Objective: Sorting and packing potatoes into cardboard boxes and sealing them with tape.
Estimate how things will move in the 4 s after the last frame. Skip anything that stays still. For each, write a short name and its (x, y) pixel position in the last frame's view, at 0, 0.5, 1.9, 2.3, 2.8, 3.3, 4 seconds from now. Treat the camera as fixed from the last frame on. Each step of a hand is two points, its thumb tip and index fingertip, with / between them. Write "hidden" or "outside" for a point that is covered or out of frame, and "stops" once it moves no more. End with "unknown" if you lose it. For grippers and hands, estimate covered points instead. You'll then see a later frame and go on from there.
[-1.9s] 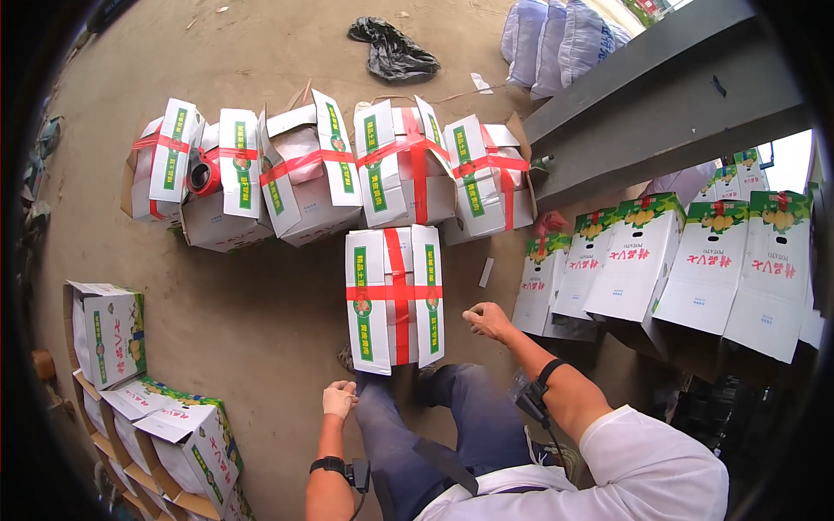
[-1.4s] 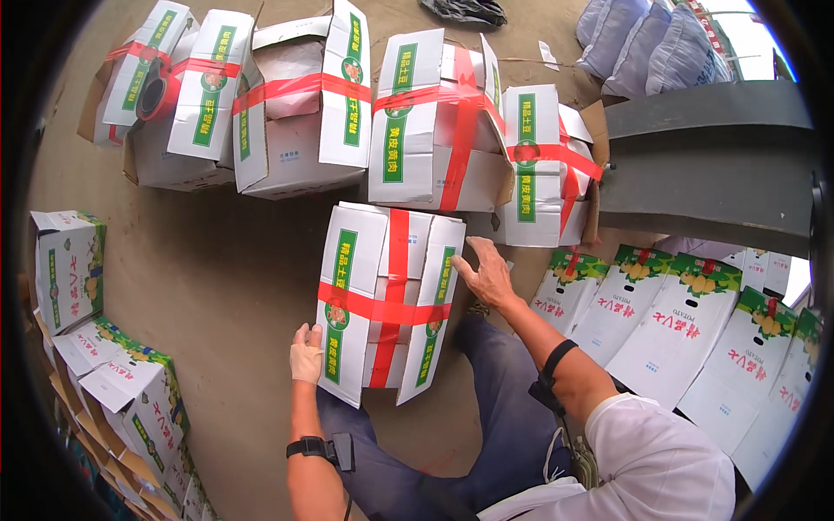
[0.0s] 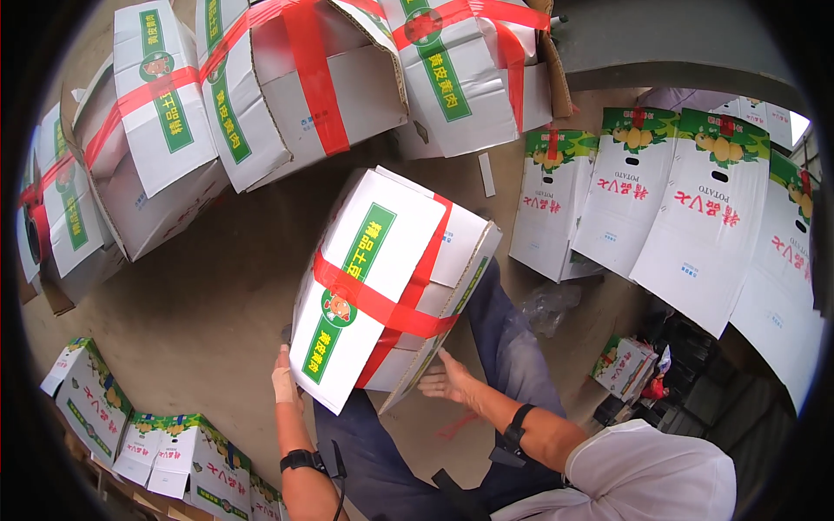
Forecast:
white potato carton sealed with red tape: (388, 293) (402, 291) (441, 283) (454, 269) (471, 248) (464, 233) (464, 233)
left hand: (279, 349)/(284, 349) (317, 375)/(330, 364) (348, 364)/(363, 352) (373, 358)/(388, 343) (405, 339)/(421, 323) (335, 407)/(334, 396) (301, 483)/(300, 473)
right hand: (434, 347)/(422, 368) (450, 355)/(427, 370) (477, 349)/(457, 369) (495, 341)/(478, 348) (526, 299)/(502, 310) (467, 388)/(462, 386) (484, 426)/(479, 420)

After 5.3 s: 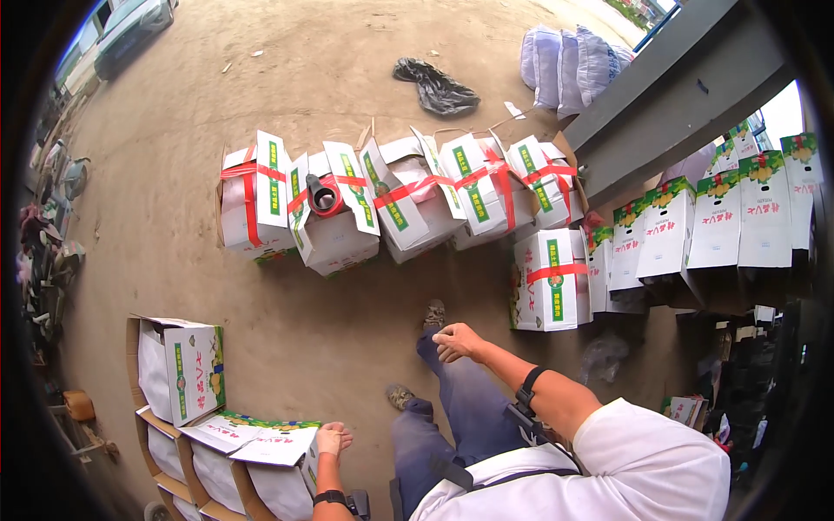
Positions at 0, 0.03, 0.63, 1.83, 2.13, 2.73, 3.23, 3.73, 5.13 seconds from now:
left hand: (338, 429)/(338, 428) (337, 420)/(336, 420) (348, 329)/(350, 333) (376, 365)/(382, 363) (394, 383)/(398, 380) (332, 397)/(341, 394) (362, 387)/(367, 382) (292, 370)/(303, 371) (227, 360)/(238, 364)
right hand: (433, 344)/(433, 348) (427, 336)/(426, 341) (431, 272)/(438, 278) (376, 244)/(385, 239) (350, 272)/(361, 266) (310, 284)/(317, 278) (285, 282)/(293, 276) (241, 272)/(253, 268) (182, 249)/(193, 249)

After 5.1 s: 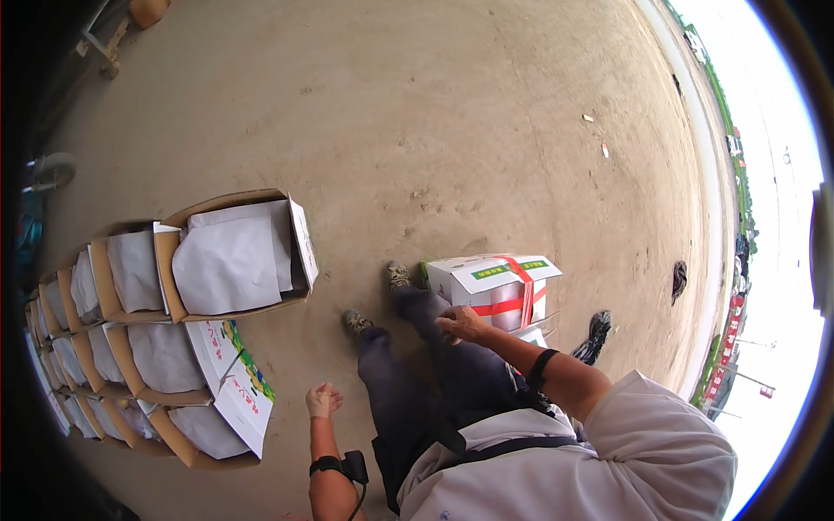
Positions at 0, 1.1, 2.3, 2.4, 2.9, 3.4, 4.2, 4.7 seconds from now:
left hand: (324, 383)/(321, 382) (329, 282)/(326, 286) (422, 362)/(424, 360) (435, 383)/(433, 380) (445, 411)/(443, 407) (443, 431)/(438, 424) (425, 465)/(421, 461) (429, 506)/(425, 503)
right hand: (435, 321)/(437, 326) (416, 415)/(407, 416) (393, 470)/(383, 463) (401, 476)/(392, 469) (373, 490)/(364, 483) (401, 508)/(391, 501) outside outside

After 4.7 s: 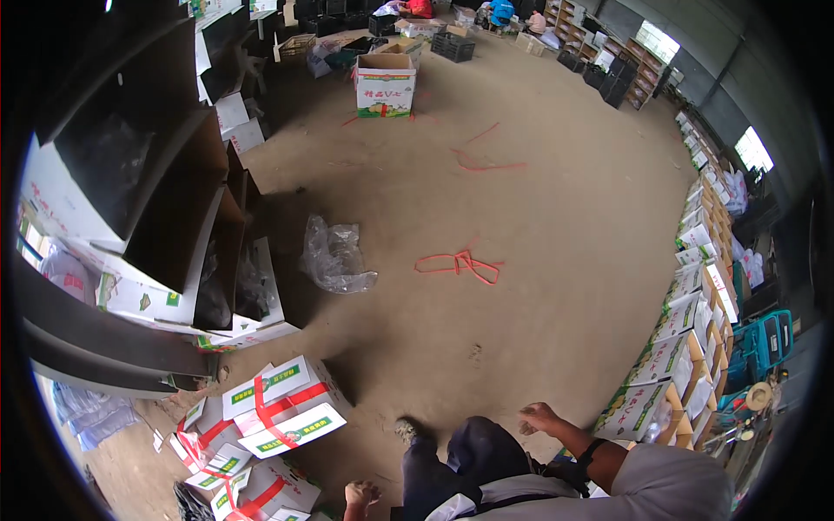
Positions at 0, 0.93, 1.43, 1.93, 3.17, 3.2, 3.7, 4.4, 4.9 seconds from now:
left hand: (368, 477)/(373, 479) (325, 280)/(329, 283) (291, 157)/(291, 162) (303, 161)/(304, 165) (296, 77)/(297, 80) (296, 77)/(296, 80) (312, 39)/(312, 42) stops
right hand: (519, 417)/(518, 420) (455, 197)/(456, 205) (424, 160)/(427, 169) (384, 94)/(388, 102) (368, 48)/(369, 53) (366, 47)/(367, 52) (358, 49)/(357, 53) (366, 36)/(366, 39) (370, 34)/(370, 37)

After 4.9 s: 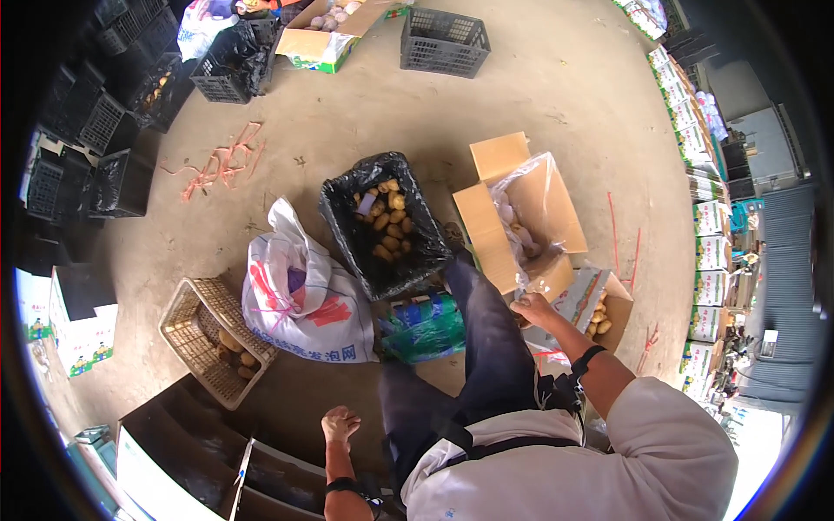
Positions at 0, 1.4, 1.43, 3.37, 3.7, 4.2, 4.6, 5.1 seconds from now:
open cardboard box of net-wrapped potatoes: (521, 221) (516, 205) (516, 205) (511, 217) (517, 227) (517, 214) stops
clear plastic box liner: (530, 219) (530, 219) (530, 219) (530, 219) (530, 219) (530, 219) (526, 203) (518, 209)
left hand: (340, 411)/(342, 408) (399, 267)/(396, 274) (399, 269)/(397, 275) (441, 338)/(446, 328) (428, 316)/(430, 304) (423, 285)/(417, 279) (461, 214)/(458, 208) (463, 189)/(458, 189)
right hand: (508, 305)/(510, 307) (500, 262)/(509, 260) (499, 261)/(510, 257) (495, 252)/(502, 251) (495, 245)/(503, 246) (481, 205)/(487, 208) (486, 197)/(484, 194) (469, 222)/(472, 211)

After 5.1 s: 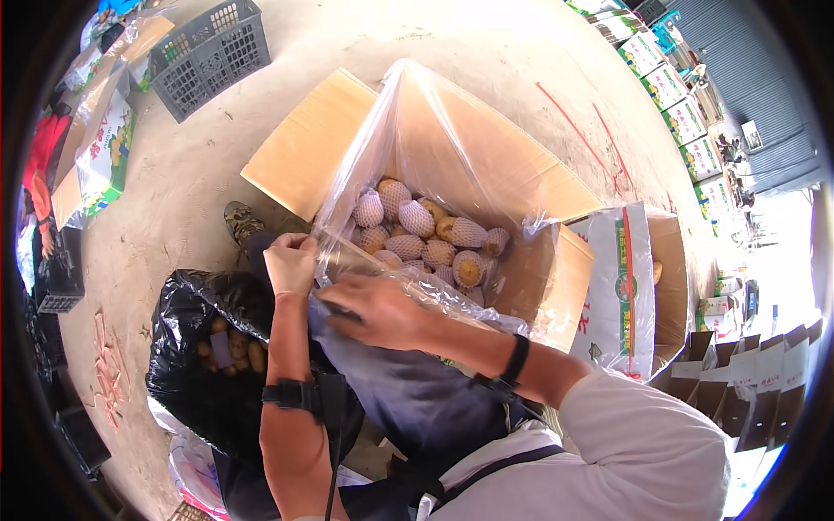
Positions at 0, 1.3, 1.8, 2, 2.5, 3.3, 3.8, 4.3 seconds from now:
clear plastic box liner: (424, 215) (418, 228) (426, 220) (422, 218) (461, 207) (457, 205) (451, 197) (458, 183)
left hand: (307, 239)/(305, 242) (265, 237)/(255, 229) (370, 188)/(341, 140) (374, 166)/(345, 122) (361, 118)/(360, 117) (386, 104)/(385, 104) (388, 93)/(387, 94) (402, 56)/(402, 56)
right hand: (340, 320)/(330, 291) (479, 363)/(472, 357) (506, 218)/(524, 195) (514, 211)/(522, 202) (605, 176)/(606, 177) (579, 189)/(576, 189) (539, 161)/(542, 151) (524, 168)/(536, 168)

